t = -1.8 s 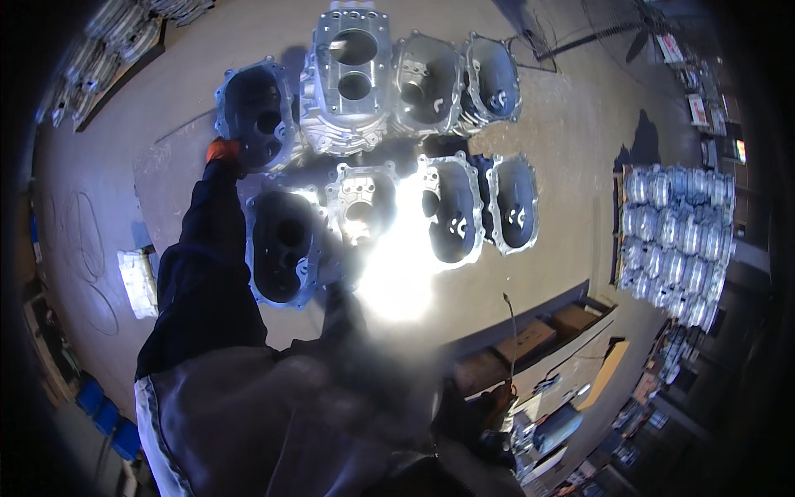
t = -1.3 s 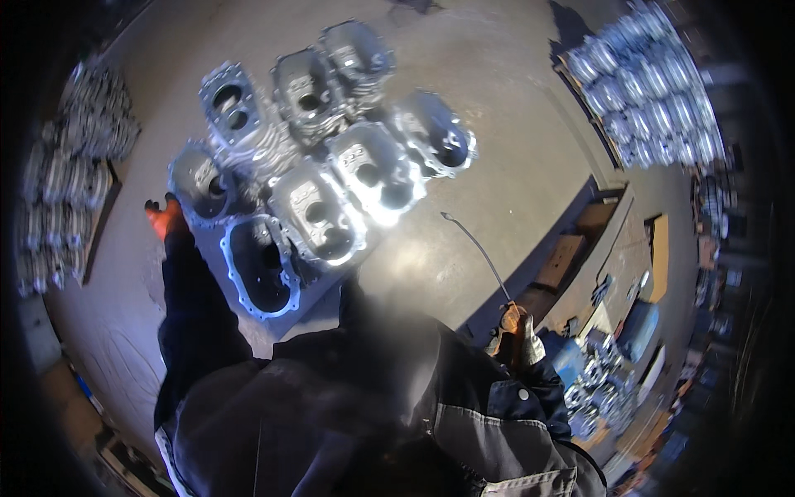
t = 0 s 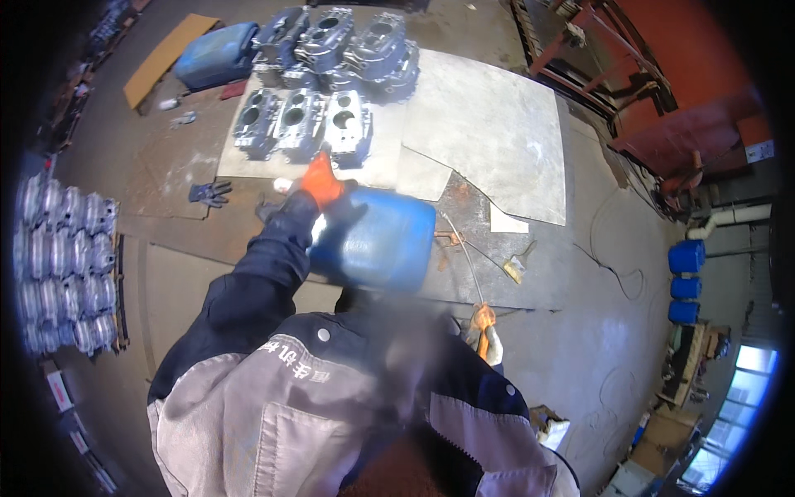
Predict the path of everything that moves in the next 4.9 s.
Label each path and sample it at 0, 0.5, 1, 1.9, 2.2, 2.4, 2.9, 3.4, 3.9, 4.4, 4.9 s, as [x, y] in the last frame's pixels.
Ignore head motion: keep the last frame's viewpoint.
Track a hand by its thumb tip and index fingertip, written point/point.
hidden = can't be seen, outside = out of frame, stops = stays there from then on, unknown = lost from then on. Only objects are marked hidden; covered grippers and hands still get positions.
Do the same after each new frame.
orange air blow gun with long nozzle: [483, 317] [456, 375] [450, 390] [503, 284] [475, 267] [498, 271] [495, 292] [474, 278] [489, 290] stops
silver aluminium engine casing: [348, 127] [349, 122] [349, 124] [391, 210] [375, 226] [373, 224] [371, 232] stops
left hand: [348, 182]/[324, 147] [357, 157]/[344, 132] [353, 157]/[344, 138] [375, 257]/[373, 241] [367, 268]/[366, 248] [377, 271]/[365, 239] [361, 280]/[351, 250] [361, 287]/[351, 255] [354, 287]/[353, 254] [363, 286]/[348, 255] [355, 287]/[352, 255]
right hand: [489, 329]/[476, 321] [456, 385]/[444, 378] [445, 407]/[435, 399] [509, 294]/[488, 293] [493, 283]/[475, 277] [507, 278]/[486, 290] [506, 291]/[489, 290] [487, 276]/[466, 277] [503, 285]/[487, 284] [499, 285]/[482, 285] [497, 286]/[481, 286]

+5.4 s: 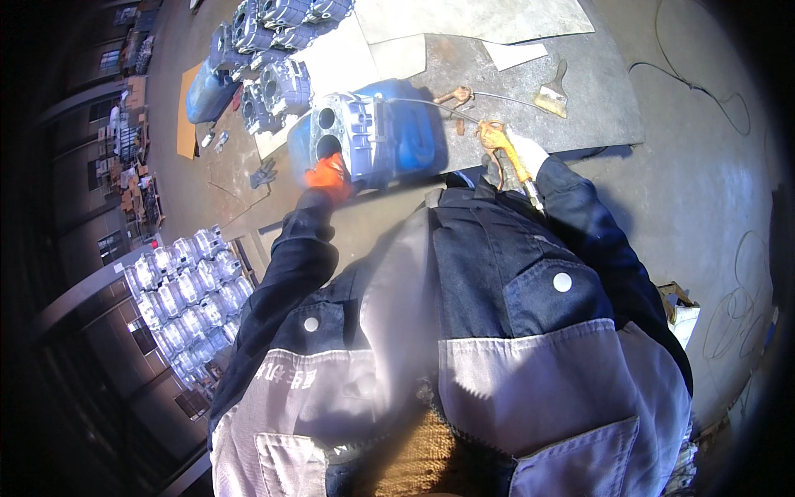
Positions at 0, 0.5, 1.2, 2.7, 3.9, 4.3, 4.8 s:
orange air blow gun with long nozzle: [492, 134] [499, 146] [502, 147] [500, 155] [479, 126] [525, 166] [495, 126]
left hand: [360, 185]/[340, 164] [359, 185]/[342, 166] [356, 187]/[339, 161] [362, 180]/[341, 161] [358, 138]/[342, 130] [353, 160]/[336, 143] [367, 144]/[336, 140]
right hand: [502, 130]/[486, 137] [507, 138]/[492, 143] [510, 140]/[491, 146] [510, 141]/[494, 152] [489, 126]/[492, 147] [537, 156]/[521, 169] [506, 121]/[489, 141]

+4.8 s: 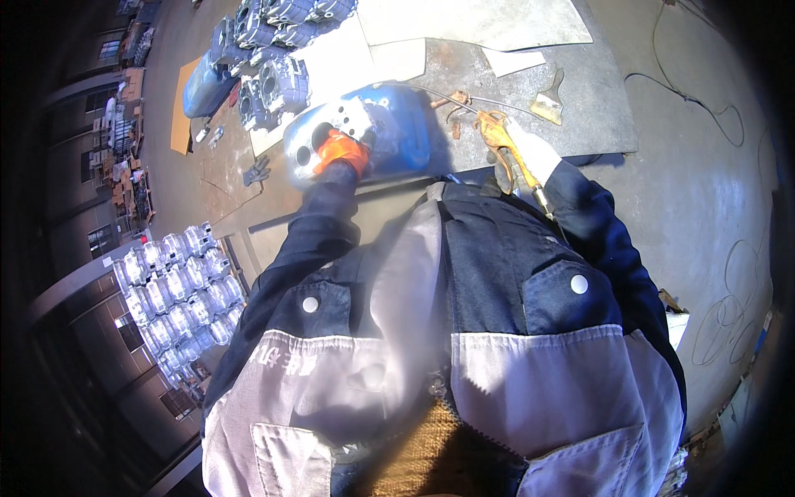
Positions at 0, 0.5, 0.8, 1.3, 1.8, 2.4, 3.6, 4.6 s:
orange air blow gun with long nozzle: [493, 129] [501, 142] [507, 146] [478, 112] [469, 114] [383, 143] [492, 123] [487, 134]
silver aluminium engine casing: [335, 134] [336, 136] [338, 136] [333, 139] [310, 138] stops
left hand: [364, 143]/[333, 138] [368, 139]/[333, 136] [365, 145]/[334, 136] [341, 158]/[342, 146] [323, 143]/[320, 130] [371, 137]/[366, 134] [345, 160]/[345, 149] [342, 159]/[345, 148]
right hand: [504, 125]/[487, 144] [516, 136]/[497, 148] [516, 145]/[499, 152] [500, 112]/[472, 115] [493, 113]/[463, 108] [409, 147]/[383, 136] [497, 124]/[481, 124] [497, 127]/[479, 134]

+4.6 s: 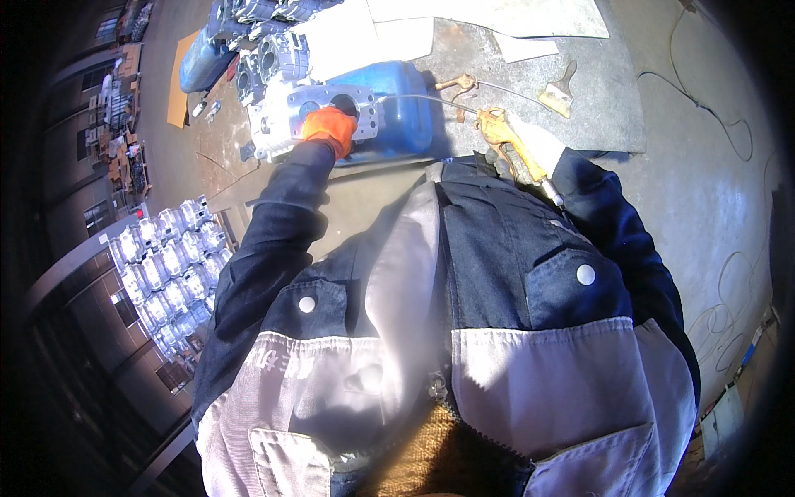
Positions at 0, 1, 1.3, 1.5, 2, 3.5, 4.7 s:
orange air blow gun with long nozzle: [494, 125] [496, 133] [494, 135] [490, 136] [495, 133] [488, 162] [469, 128]
silver aluminium engine casing: [312, 119] [312, 119] [312, 120] [310, 119] hidden [332, 119] [326, 118]
right hand: [505, 120]/[486, 124] [514, 125]/[492, 132] [508, 121]/[485, 131] [509, 122]/[485, 134] [510, 123]/[486, 127] [501, 152]/[492, 160] [484, 120]/[466, 129]

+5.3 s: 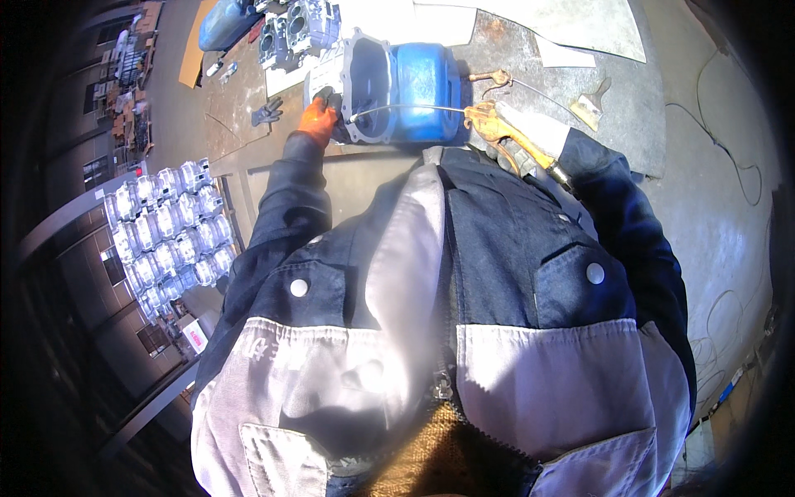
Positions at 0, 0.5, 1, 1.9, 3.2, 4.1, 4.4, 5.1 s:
orange air blow gun with long nozzle: [486, 121] [504, 137] [491, 88] [505, 66] [492, 48] [552, 145] [573, 159] [405, 67]
silver aluminium engine casing: [353, 91] [353, 89] [351, 89] [306, 100] [316, 102] [335, 72] [344, 94] [340, 212]
left hand: [335, 106]/[324, 98] [331, 107]/[326, 98] [351, 113]/[328, 94] [336, 116]/[317, 104] [318, 101]/[317, 99] [396, 89]/[393, 78] [395, 80]/[391, 81] [347, 236]/[347, 241]
right hand: [498, 111]/[479, 121] [516, 124]/[503, 135] [499, 76]/[490, 94] [521, 53]/[496, 64] [488, 22]/[486, 42] [549, 141]/[538, 156] [585, 152]/[564, 156] [381, 69]/[394, 85]

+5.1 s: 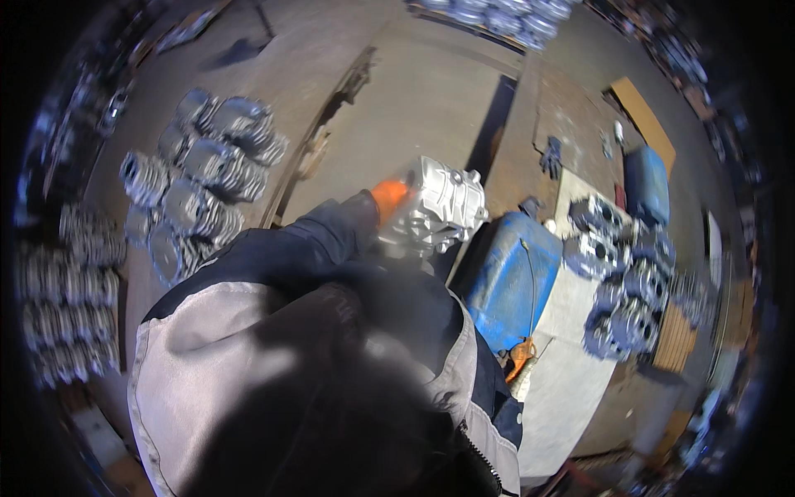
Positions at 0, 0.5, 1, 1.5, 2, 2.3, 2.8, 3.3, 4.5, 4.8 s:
orange air blow gun with long nozzle: [522, 354] [443, 222] [405, 190] [404, 188] [451, 214] [479, 230] [520, 256] [447, 337] [456, 351] [482, 395]
silver aluminium engine casing: [435, 207] [330, 138] [287, 114] [267, 111] hidden hidden hidden hidden hidden hidden
silver aluminium engine casing: [590, 255] [590, 255] [590, 255] [590, 255] [590, 255] [590, 255] [590, 255] [590, 255] [577, 263] [550, 303]
left hand: [410, 205]/[402, 195] [332, 136]/[328, 137] [291, 116]/[285, 116] [282, 99]/[276, 94] [310, 6]/outside [272, 98]/[306, 103] [354, 225]/[369, 257] [557, 245]/[557, 250] [596, 270]/[595, 265] [545, 308]/[559, 299]
right hand: [531, 344]/[513, 331] [441, 204]/[433, 209] [400, 174]/[400, 184] [399, 186]/[404, 192] [385, 147]/[394, 159] [406, 228]/[406, 230] [398, 342]/[398, 328] [436, 348]/[441, 331] [452, 348]/[452, 330] [476, 403]/[481, 380]

